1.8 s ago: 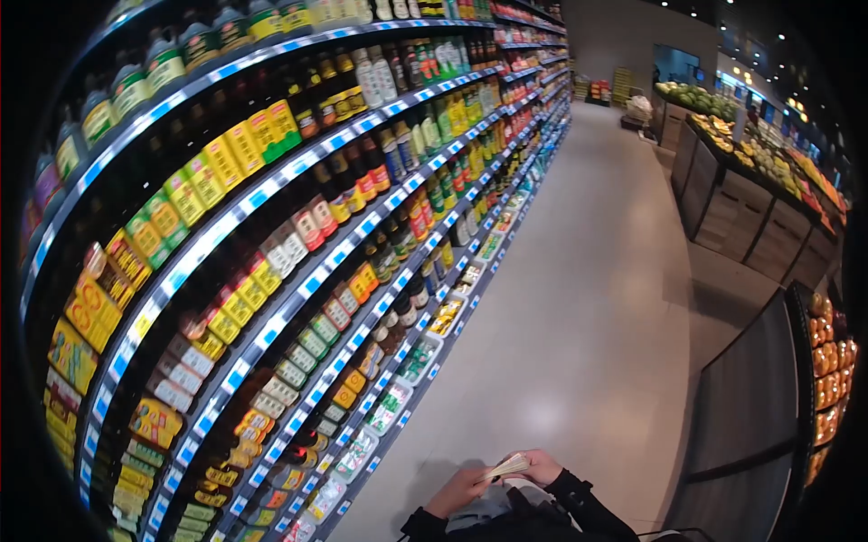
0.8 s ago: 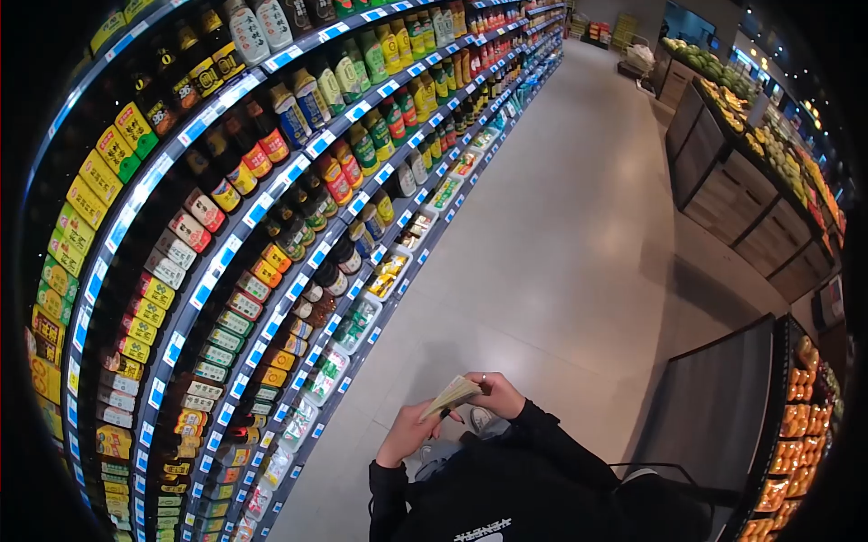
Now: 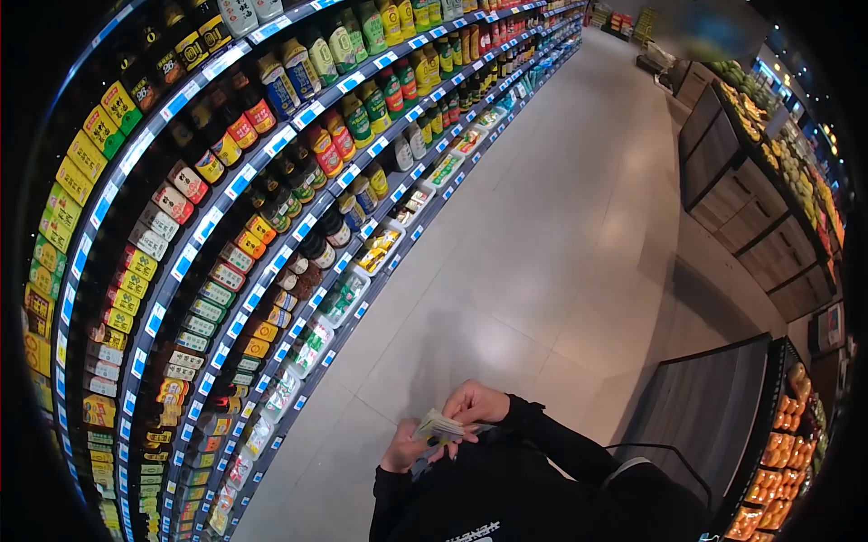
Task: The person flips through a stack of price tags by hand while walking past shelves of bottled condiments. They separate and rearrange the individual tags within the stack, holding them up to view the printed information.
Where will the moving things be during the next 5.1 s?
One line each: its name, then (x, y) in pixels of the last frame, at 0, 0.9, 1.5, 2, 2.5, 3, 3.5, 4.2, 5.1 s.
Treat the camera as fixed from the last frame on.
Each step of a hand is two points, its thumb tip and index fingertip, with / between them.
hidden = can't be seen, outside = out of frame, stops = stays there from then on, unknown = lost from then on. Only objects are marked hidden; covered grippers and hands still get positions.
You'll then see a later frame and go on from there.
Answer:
stack of yellow and white price tags: (439, 428) (456, 411) (484, 347) (511, 134) (526, 86) (533, 62) (522, 61) (525, 61) (533, 62)
left hand: (436, 437)/(453, 435) (456, 420)/(475, 418) (481, 363)/(497, 359) (502, 132)/(512, 145) (520, 73)/(522, 85) (531, 52)/(533, 63) (523, 55)/(525, 62) (527, 58)/(527, 63) (535, 60)/(535, 66)
right hand: (454, 422)/(442, 424) (478, 411)/(469, 411) (506, 345)/(500, 346) (524, 143)/(517, 143) (534, 94)/(524, 98) (537, 69)/(531, 71) (530, 66)/(521, 66) (534, 63)/(526, 65) (542, 64)/(541, 66)

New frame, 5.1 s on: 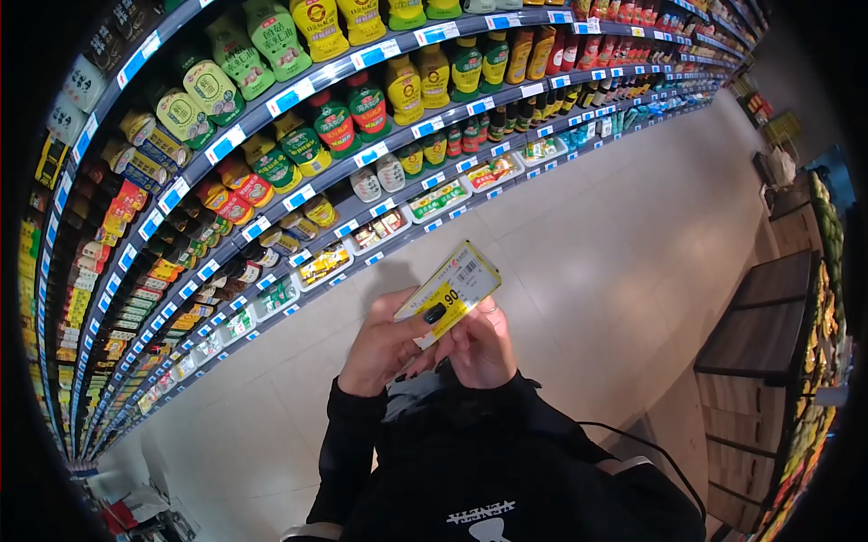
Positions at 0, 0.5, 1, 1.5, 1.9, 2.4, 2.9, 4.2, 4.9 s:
stack of yellow and white price tags: (448, 294) (331, 360) (253, 435) (199, 493) (191, 530) (161, 529) outside outside outside
left hand: (432, 316)/(443, 308) (323, 388)/(345, 367) (246, 457)/(265, 442) (199, 511)/(208, 499) (199, 538)/(200, 528) (165, 534)/(167, 527) outside outside outside
right hand: (470, 310)/(462, 314) (360, 369)/(349, 362) (270, 440)/(266, 438) (206, 496)/(204, 494) (187, 526)/(188, 527) (157, 523)/(158, 525) outside outside outside

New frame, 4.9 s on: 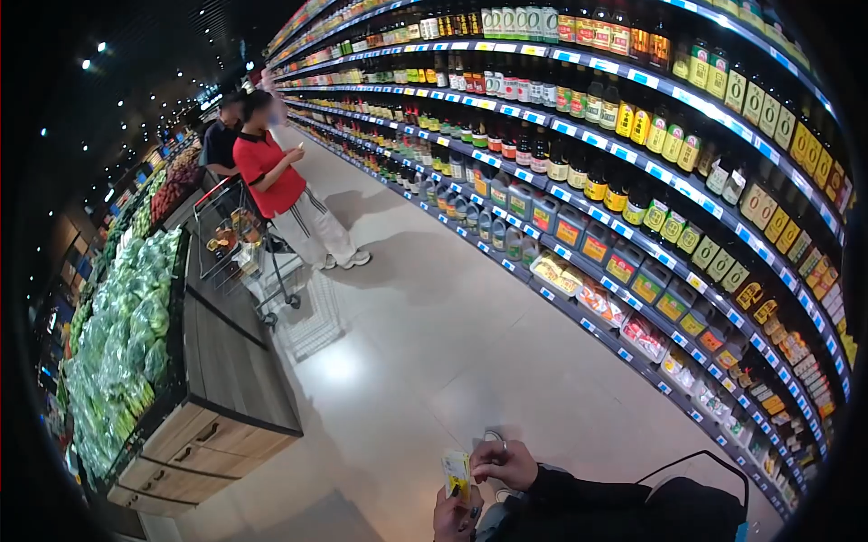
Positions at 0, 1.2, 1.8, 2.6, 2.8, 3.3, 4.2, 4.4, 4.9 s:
stack of yellow and white price tags: (457, 476) (310, 249) (327, 196) (341, 153) (341, 140) (325, 120) (290, 128) (286, 125) (283, 123)
yellow and white 13.90 price tag: hidden hidden hidden hidden hidden (331, 119) (294, 126) (289, 122) (289, 119)
left hand: (455, 482)/(464, 476) (306, 254)/(320, 254) (320, 195)/(331, 199) (337, 156)/(341, 156) (336, 143)/(339, 142) (327, 117)/(323, 122) (292, 126)/(292, 129) (288, 123)/(288, 126) (285, 120)/(284, 123)
right hand: (476, 470)/(474, 465) (318, 245)/(320, 242) (336, 196)/(337, 194) (345, 151)/(348, 149) (346, 137)/(349, 136) (333, 117)/(334, 119) (298, 123)/(299, 123) (293, 119)/(295, 120) (292, 115)/(295, 117)

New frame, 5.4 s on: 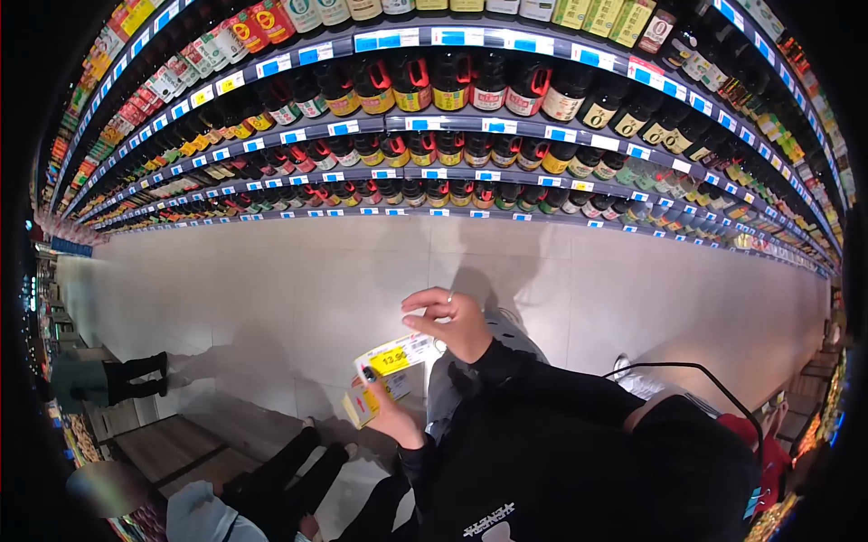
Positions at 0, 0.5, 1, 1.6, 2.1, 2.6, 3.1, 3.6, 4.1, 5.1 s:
stack of yellow and white price tags: (373, 398) (304, 294) (271, 208) (266, 172) (265, 175) (275, 173) (285, 172) (291, 175) (306, 163) (276, 210)
yellow and white 13.90 price tag: (399, 356) (331, 252) (305, 168) (302, 140) (300, 142) (313, 139) (327, 140) (329, 148) (358, 145) (323, 216)
left hand: (369, 378)/(363, 374) (307, 272)/(308, 273) (278, 185)/(285, 191) (277, 153)/(282, 157) (275, 156)/(280, 162) (288, 153)/(293, 158) (300, 155)/(304, 158) (302, 158)/(303, 162) (326, 149)/(328, 151) (294, 202)/(294, 202)
right hand: (409, 323)/(407, 307) (362, 241)/(362, 230) (335, 154)/(335, 152) (332, 130)/(333, 131) (328, 131)/(330, 132) (341, 129)/(343, 130) (357, 132)/(359, 135) (361, 143)/(363, 140) (390, 148)/(393, 146) (344, 240)/(351, 239)

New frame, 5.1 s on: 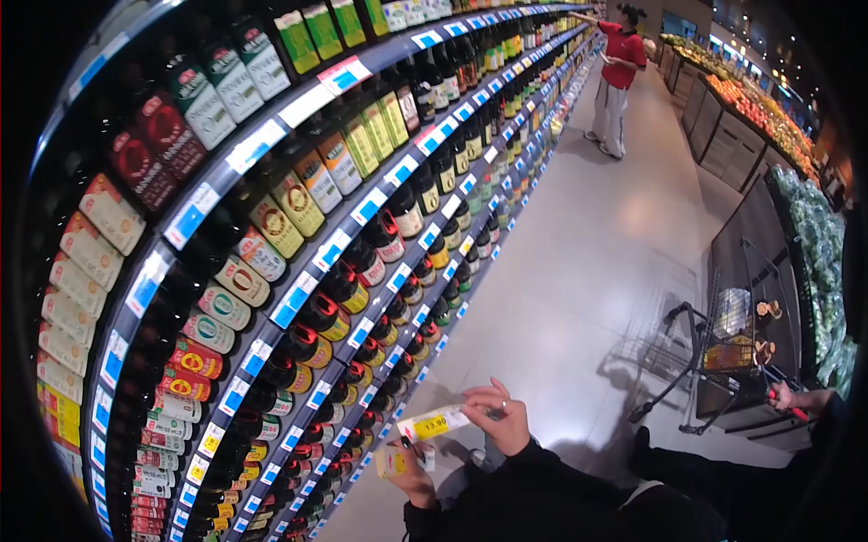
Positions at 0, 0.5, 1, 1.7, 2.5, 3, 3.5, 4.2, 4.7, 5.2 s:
stack of yellow and white price tags: (400, 461) (407, 510) outside outside outside outside outside outside stops
yellow and white 13.90 price tag: (435, 423) (442, 491) outside outside outside outside outside outside stops
left hand: (405, 442)/(404, 443) (418, 501)/(414, 499) outside outside outside outside outside outside stops
right hand: (468, 413)/(469, 408) (474, 489)/(476, 486) outside outside outside outside outside outside stops

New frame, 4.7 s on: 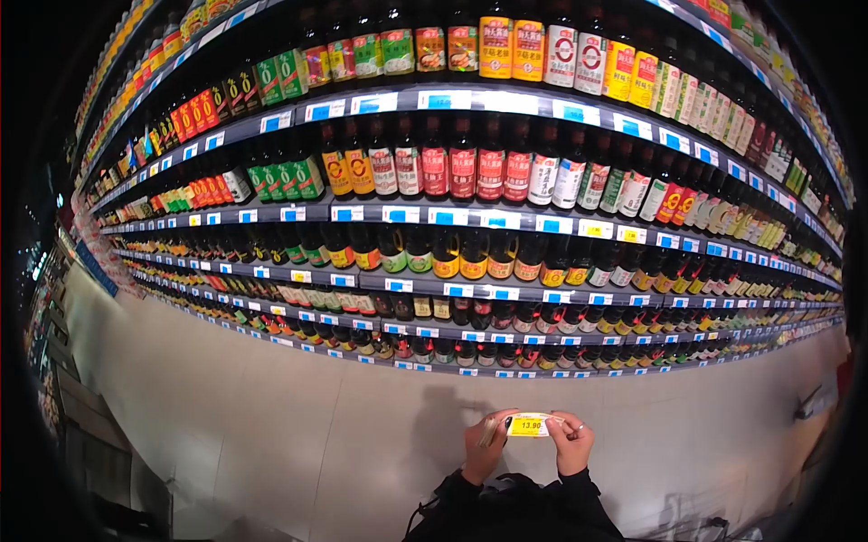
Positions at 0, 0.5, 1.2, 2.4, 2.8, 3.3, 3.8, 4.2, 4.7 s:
stack of yellow and white price tags: (490, 431) (492, 436) (495, 438) (412, 421) (354, 401) (268, 353) (188, 333) (171, 320) (162, 300)
yellow and white 13.90 price tag: (530, 425) (534, 428) (540, 431) (426, 422) (363, 392) (269, 336) (200, 302) (180, 294) (171, 275)
left hand: (504, 422)/(512, 414) (507, 427)/(517, 417) (510, 428)/(520, 418) (413, 420)/(388, 402) (348, 391)/(363, 379) (268, 343)/(269, 343) (187, 323)/(193, 324) (170, 311)/(177, 312) (162, 293)/(169, 293)
right hand: (548, 424)/(550, 416) (554, 426)/(557, 417) (562, 427)/(570, 410) (449, 431)/(445, 411) (380, 400)/(377, 386) (274, 329)/(281, 332) (205, 302)/(205, 305) (185, 292)/(185, 290) (170, 285)/(174, 275)

